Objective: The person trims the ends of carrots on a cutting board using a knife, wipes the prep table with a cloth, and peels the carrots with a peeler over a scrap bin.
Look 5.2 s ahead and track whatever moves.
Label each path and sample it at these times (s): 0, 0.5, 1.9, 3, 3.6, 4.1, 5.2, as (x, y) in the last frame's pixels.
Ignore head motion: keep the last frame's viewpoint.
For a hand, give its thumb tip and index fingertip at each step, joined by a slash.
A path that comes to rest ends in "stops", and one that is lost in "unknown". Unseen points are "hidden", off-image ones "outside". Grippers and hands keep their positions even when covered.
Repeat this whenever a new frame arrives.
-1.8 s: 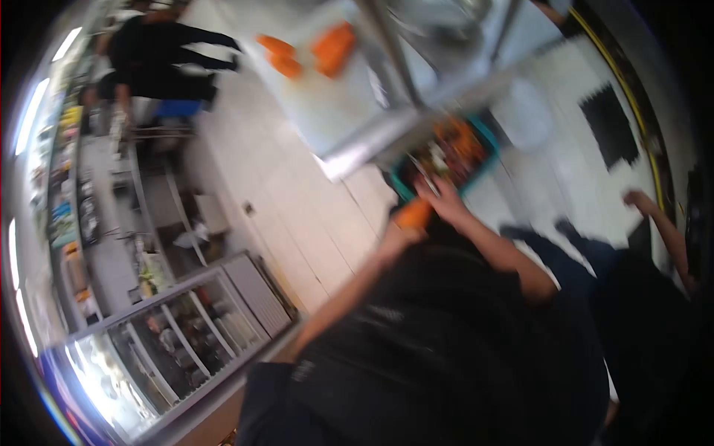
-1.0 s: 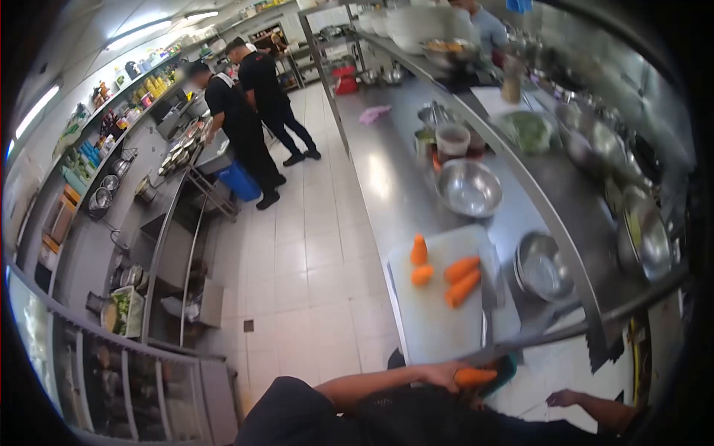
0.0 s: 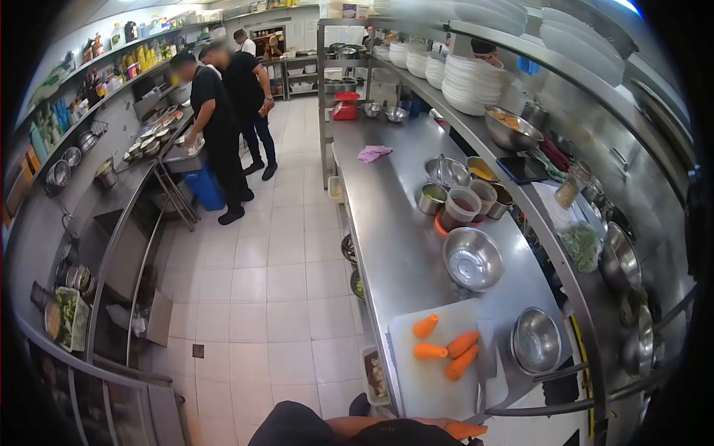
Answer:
orange carrot: (465, 429) (473, 435) outside outside stops
left hand: (454, 441)/(477, 424) outside/(489, 433) outside outside outside outside outside
right hand: (466, 414)/(464, 413) (467, 418)/(465, 418) outside outside outside outside outside

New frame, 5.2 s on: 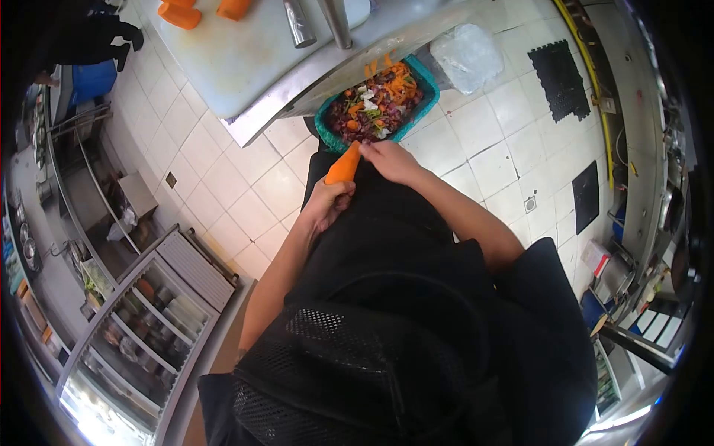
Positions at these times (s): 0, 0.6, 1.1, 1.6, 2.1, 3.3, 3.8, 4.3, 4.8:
metal peeler: (364, 144) (368, 145) (371, 145) (360, 142) (364, 149) (400, 147) (379, 143) (359, 120) (378, 144)
left hand: (355, 182)/(351, 174) (359, 190)/(355, 175) (360, 194)/(351, 172) (349, 185)/(348, 180) (345, 188)/(344, 186) (358, 193)/(355, 178) (359, 192)/(356, 178) (359, 175)/(348, 158) (354, 180)/(350, 173)
right hand: (360, 146)/(366, 157) (360, 161)/(370, 165) (365, 134)/(370, 147) (357, 141)/(364, 154) (366, 146)/(381, 152) (397, 145)/(410, 155) (378, 141)/(394, 150) (350, 129)/(354, 139) (378, 142)/(389, 150)

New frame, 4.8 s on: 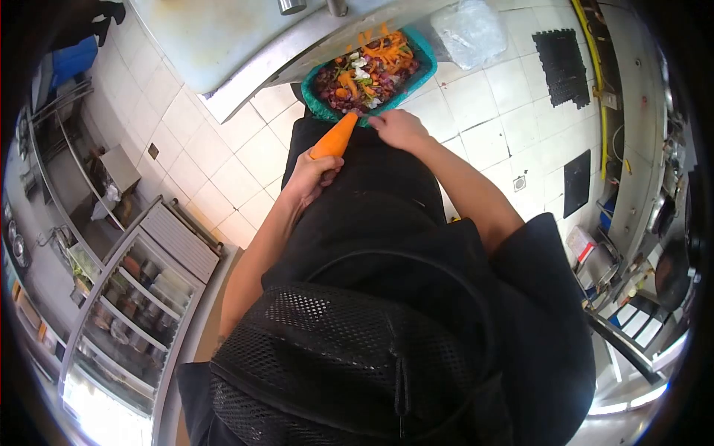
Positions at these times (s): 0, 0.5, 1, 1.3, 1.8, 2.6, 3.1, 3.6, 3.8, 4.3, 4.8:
orange carrot: (334, 138) (337, 144) (335, 150) (332, 146) (329, 141) (334, 146) (336, 142) (331, 144) (333, 146) (327, 125) (327, 150)
metal peeler: (369, 117) (366, 123) (360, 109) (357, 101) (351, 113) (353, 102) (355, 94) (374, 109) (380, 114) (360, 108) (343, 146)
left hand: (342, 157)/(338, 149) (346, 163)/(338, 146) (343, 169)/(333, 149) (341, 170)/(329, 144) (343, 164)/(336, 153) (342, 168)/(332, 154) (348, 161)/(325, 128) (342, 159)/(329, 147) (342, 164)/(332, 147) (324, 112)/(324, 101) (336, 152)/(338, 144)
right hand: (369, 116)/(381, 124) (370, 124)/(383, 130) (355, 138)/(369, 140) (358, 103)/(366, 113) (346, 115)/(357, 131) (359, 130)/(375, 135) (338, 103)/(342, 111) (358, 135)/(368, 138) (379, 108)/(386, 114) (349, 116)/(347, 122) (352, 142)/(364, 141)

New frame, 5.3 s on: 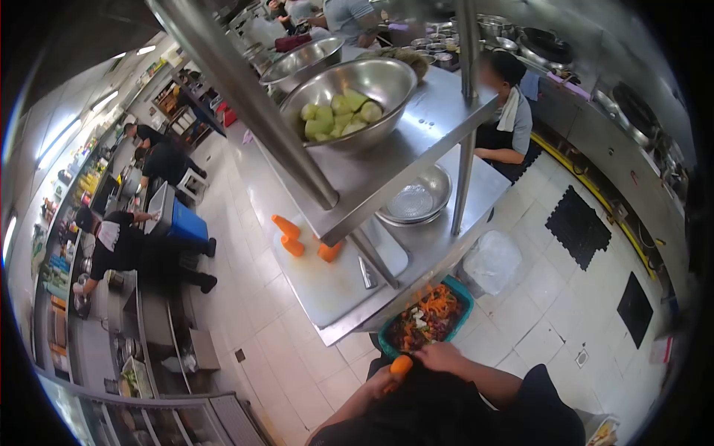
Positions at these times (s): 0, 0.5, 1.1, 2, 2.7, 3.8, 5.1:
metal peeler: (404, 351) (405, 337) (429, 349) (420, 335) (410, 353) (401, 356) (424, 347)
right hand: (416, 358)/(424, 358) (399, 347)/(401, 348) (426, 347)/(432, 351) (421, 334)/(424, 340) (414, 356)/(425, 358) (408, 353)/(417, 353) (423, 348)/(432, 352)

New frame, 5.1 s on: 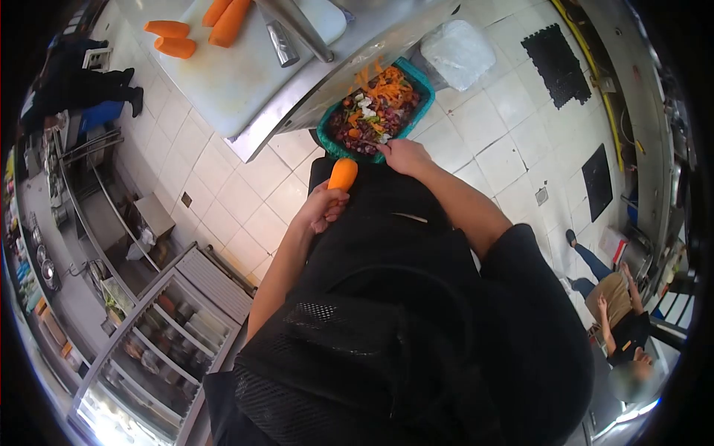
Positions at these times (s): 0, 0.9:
metal peeler: (376, 145) (351, 162)
right hand: (375, 146)/(388, 152) (362, 158)/(375, 161)

